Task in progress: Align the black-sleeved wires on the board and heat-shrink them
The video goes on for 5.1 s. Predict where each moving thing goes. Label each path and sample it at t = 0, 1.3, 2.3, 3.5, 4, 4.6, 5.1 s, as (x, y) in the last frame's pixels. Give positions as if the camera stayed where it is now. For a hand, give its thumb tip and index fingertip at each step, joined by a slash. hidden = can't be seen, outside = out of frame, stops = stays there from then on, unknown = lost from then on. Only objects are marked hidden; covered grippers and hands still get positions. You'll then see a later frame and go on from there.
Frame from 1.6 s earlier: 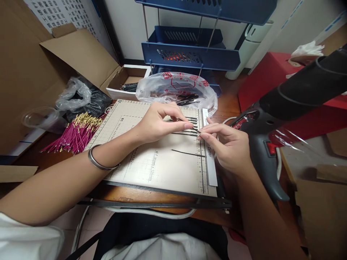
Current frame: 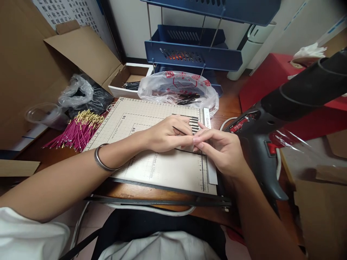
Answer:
left hand: (206, 142)/(183, 153) (199, 127)/(180, 139) (190, 131)/(184, 132) (189, 137)/(185, 139) stops
right hand: (194, 143)/(194, 146) (198, 136)/(199, 142) (197, 135)/(196, 125) (198, 139)/(207, 116) stops

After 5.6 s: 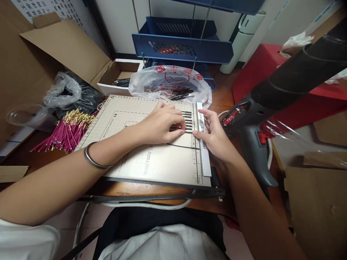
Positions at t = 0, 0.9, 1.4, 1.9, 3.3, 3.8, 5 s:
black-sleeved wire: (184, 147) (184, 147) (184, 147) (182, 143) (180, 135) stops
left hand: (184, 131)/(180, 133) (183, 131)/(180, 132) (186, 136)/(182, 137) (185, 142)/(181, 144) (183, 136)/(179, 137) stops

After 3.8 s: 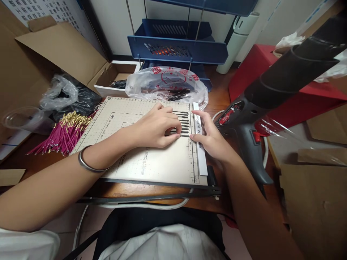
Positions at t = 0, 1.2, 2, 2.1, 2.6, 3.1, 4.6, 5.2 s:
left hand: (179, 134)/(175, 137) (180, 134)/(178, 137) (181, 130)/(178, 133) (181, 130)/(178, 133) (181, 131)/(178, 134) (181, 131)/(179, 134) (181, 130)/(179, 133) (180, 126)/(177, 129)
right hand: (189, 137)/(191, 113) (189, 136)/(190, 114) (189, 131)/(191, 113) (189, 131)/(191, 114) (189, 131)/(190, 115) (188, 131)/(190, 115) (190, 131)/(188, 117) (190, 129)/(193, 113)

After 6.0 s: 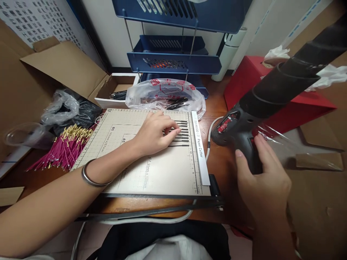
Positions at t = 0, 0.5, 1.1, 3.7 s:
black heat gun: (253, 110) (254, 108) (274, 101) (276, 26)
left hand: (178, 129)/(176, 135) (176, 127)/(173, 131) (180, 131)/(177, 132) (157, 107)/(155, 112)
right hand: (239, 153)/(255, 135) (233, 153)/(251, 133) (289, 108)/(236, 113) (288, 4)/outside

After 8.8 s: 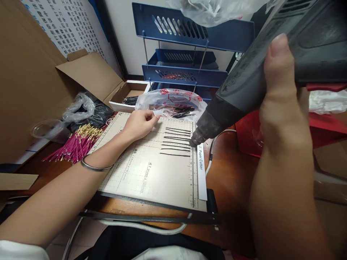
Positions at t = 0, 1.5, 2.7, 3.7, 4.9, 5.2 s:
black heat gun: (263, 69) (272, 59) (266, 59) hidden (269, 61) (269, 63)
left hand: (159, 116)/(152, 126) (171, 147)/(170, 127) (180, 183)/(174, 153) (175, 174)/(169, 147) (182, 171)/(178, 145) (177, 155)/(174, 143)
right hand: (270, 46)/(279, 33) (267, 48)/(283, 35) (269, 48)/(271, 25) unknown

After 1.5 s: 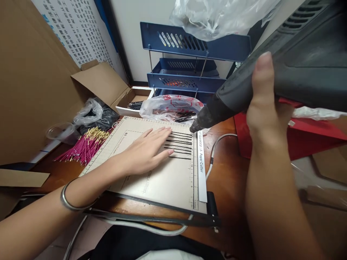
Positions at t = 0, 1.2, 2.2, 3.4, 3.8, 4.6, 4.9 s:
black heat gun: (266, 71) (258, 72) hidden (262, 73) (262, 74) (264, 73) (265, 72)
left hand: (174, 149)/(173, 130) (181, 184)/(176, 155) (176, 175)/(171, 150) (184, 173)/(180, 148) (179, 157)/(177, 146) (174, 139)/(165, 141) (179, 138)/(174, 119)
right hand: (258, 62)/(275, 49) (258, 64)/(262, 43) unknown

